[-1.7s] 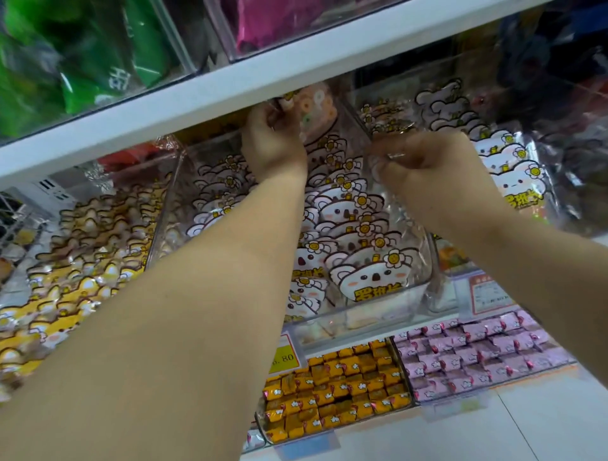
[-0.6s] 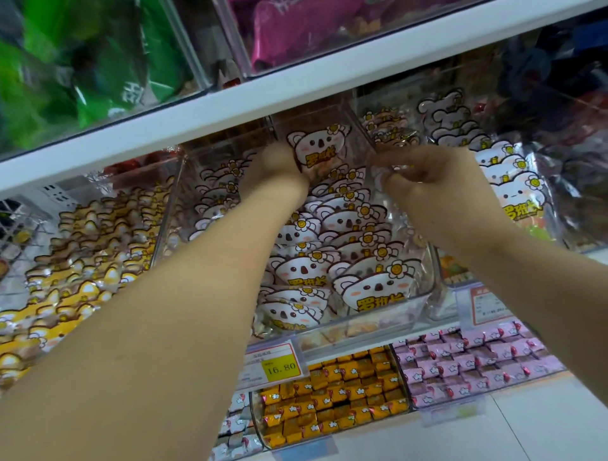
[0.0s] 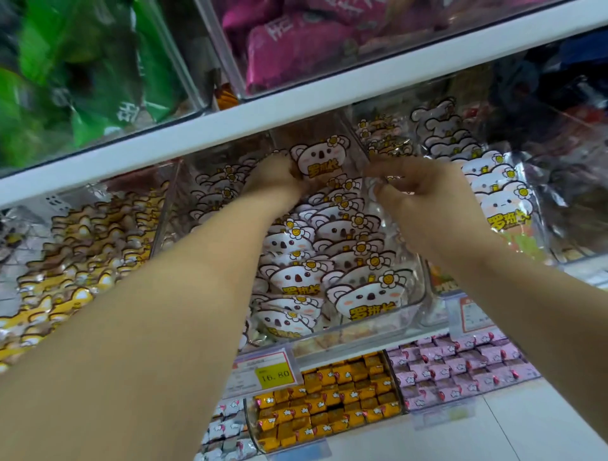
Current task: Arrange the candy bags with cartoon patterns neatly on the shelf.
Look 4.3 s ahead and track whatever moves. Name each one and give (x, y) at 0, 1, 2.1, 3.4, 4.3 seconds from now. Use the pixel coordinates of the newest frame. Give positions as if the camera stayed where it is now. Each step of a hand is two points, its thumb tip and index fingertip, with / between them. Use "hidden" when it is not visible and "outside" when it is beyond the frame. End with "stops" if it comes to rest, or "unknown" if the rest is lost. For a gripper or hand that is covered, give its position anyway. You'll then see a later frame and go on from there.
left hand: (328, 173)/(310, 165) (311, 157)/(308, 134) (295, 154)/(303, 146) (337, 174)/(323, 164) (315, 171)/(306, 152)

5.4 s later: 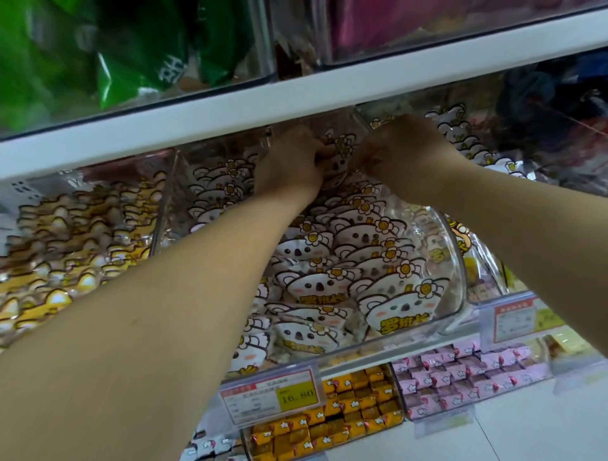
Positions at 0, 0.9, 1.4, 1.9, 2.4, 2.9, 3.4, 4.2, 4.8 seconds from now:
white koala cartoon candy bag: (335, 157) (342, 171) (351, 166) (346, 169) (345, 167) (336, 165) stops
left hand: (331, 148)/(329, 142) (331, 163)/(331, 155) (347, 162)/(345, 147) (336, 163)/(324, 147) (352, 177)/(348, 173) (338, 168)/(334, 168) (365, 221)/(366, 186) (308, 333)/(291, 291) (304, 328)/(284, 294)
right hand: (365, 160)/(344, 166) (384, 152)/(366, 147) (390, 154)/(373, 138) (387, 156)/(374, 137) (388, 159)/(375, 140) (396, 157)/(376, 137) (396, 216)/(387, 216) (305, 334)/(287, 276) (334, 310)/(325, 308)

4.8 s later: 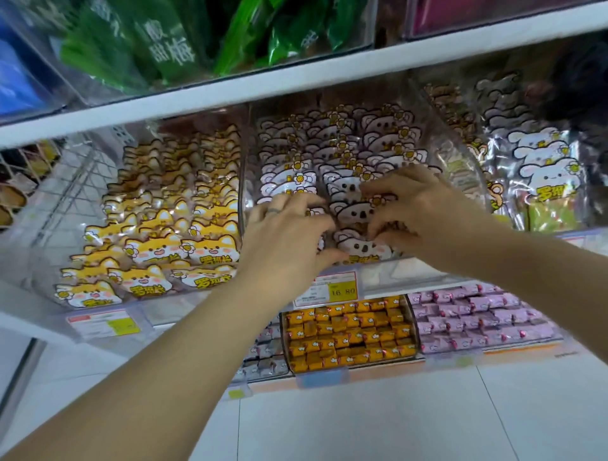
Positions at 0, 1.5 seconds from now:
left hand: (351, 250)/(335, 227) (194, 282)/(193, 233)
right hand: (376, 239)/(368, 237) (228, 296)/(219, 241)

